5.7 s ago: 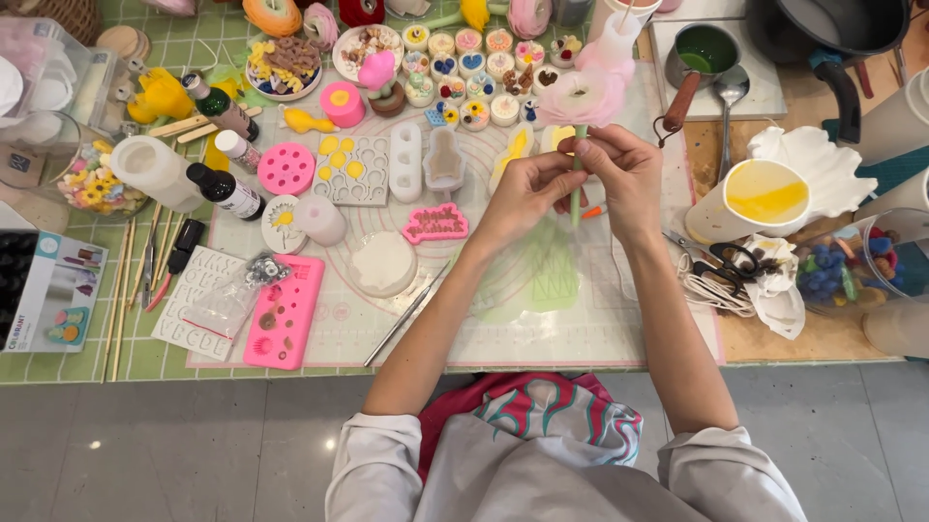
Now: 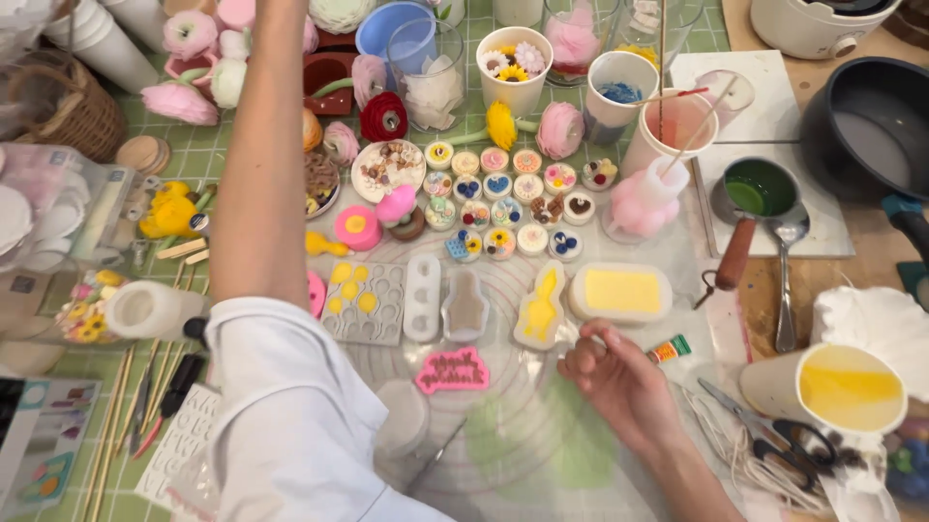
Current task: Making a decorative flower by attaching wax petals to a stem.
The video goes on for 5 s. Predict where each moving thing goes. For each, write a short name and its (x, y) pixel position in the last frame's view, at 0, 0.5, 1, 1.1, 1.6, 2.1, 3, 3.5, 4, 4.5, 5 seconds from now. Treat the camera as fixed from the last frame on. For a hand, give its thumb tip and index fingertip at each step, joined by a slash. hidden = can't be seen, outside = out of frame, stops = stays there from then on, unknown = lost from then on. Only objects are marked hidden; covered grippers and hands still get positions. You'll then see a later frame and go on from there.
large orange wax flower with green stem: hidden (561, 242) (708, 418) (769, 453) (802, 500) (775, 501) (762, 491) stops
metal needle tool: (436, 458) (436, 458) (436, 458) (436, 458) (436, 458) (404, 468) (493, 515) (507, 521) outside stops
right hand: (613, 334)/(586, 335) (605, 339)/(572, 303) (663, 449)/(650, 437) (714, 468)/(694, 459) (749, 519)/(739, 504) outside/(723, 512) (723, 517)/(700, 506) stops

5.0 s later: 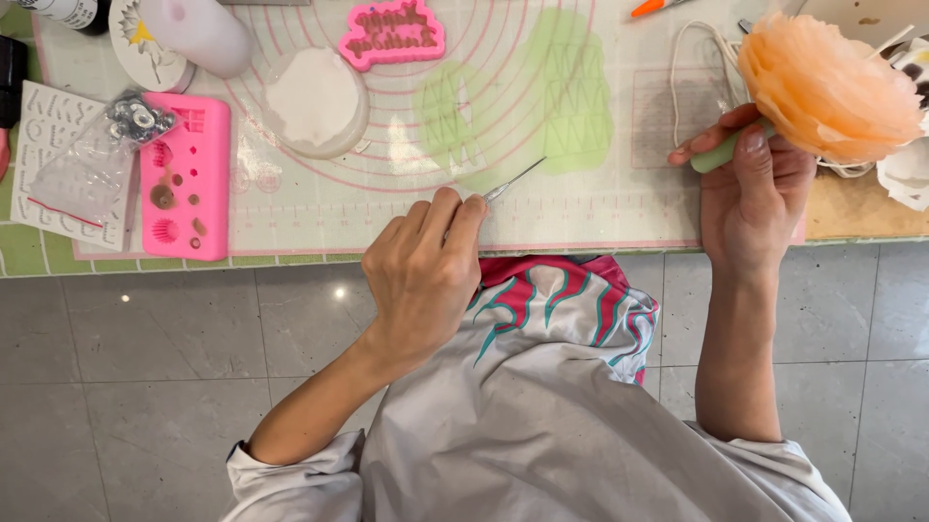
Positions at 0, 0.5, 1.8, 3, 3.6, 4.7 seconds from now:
large orange wax flower with green stem: (827, 90) (832, 86) (796, 75) outside outside outside
metal needle tool: (488, 196) (485, 196) (356, 171) stops
small green wax sepal piece: (555, 144) (555, 144) hidden (713, 7) outside hidden
left hand: (473, 209)/(473, 201) (474, 211)/(470, 207) (553, 163)/(547, 142) outside/(653, 1) outside outside
right hand: (759, 132)/(731, 129) (763, 131)/(731, 131) (748, 127)/(723, 120) outside outside outside

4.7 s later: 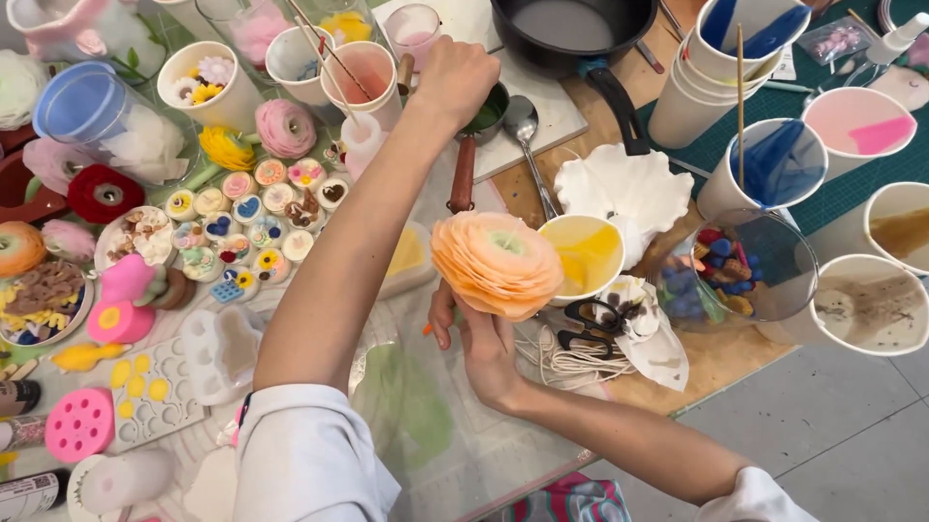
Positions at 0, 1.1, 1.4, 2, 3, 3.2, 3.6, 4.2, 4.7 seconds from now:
large orange wax flower with green stem: (496, 264) (422, 257) (435, 253) (441, 245) (439, 249) (440, 253) (429, 257) (446, 248) (467, 245)
small green wax sepal piece: hidden (418, 265) (424, 286) (428, 279) hidden hidden (424, 285) hidden hidden
left hand: (470, 77)/(471, 86) (403, 256)/(393, 243) (415, 283)/(404, 272) (412, 274)/(409, 267) (425, 287)/(403, 261) (425, 292)/(401, 265) (410, 294)/(391, 280) (414, 292)/(402, 291) (428, 296)/(422, 287)
right hand: (460, 289)/(449, 313) (444, 268)/(429, 305) (428, 298)/(430, 317) (426, 300)/(404, 315) (429, 307)/(441, 328) (426, 317)/(440, 337) (437, 288)/(435, 327) (449, 280)/(448, 320) (458, 279)/(443, 296)

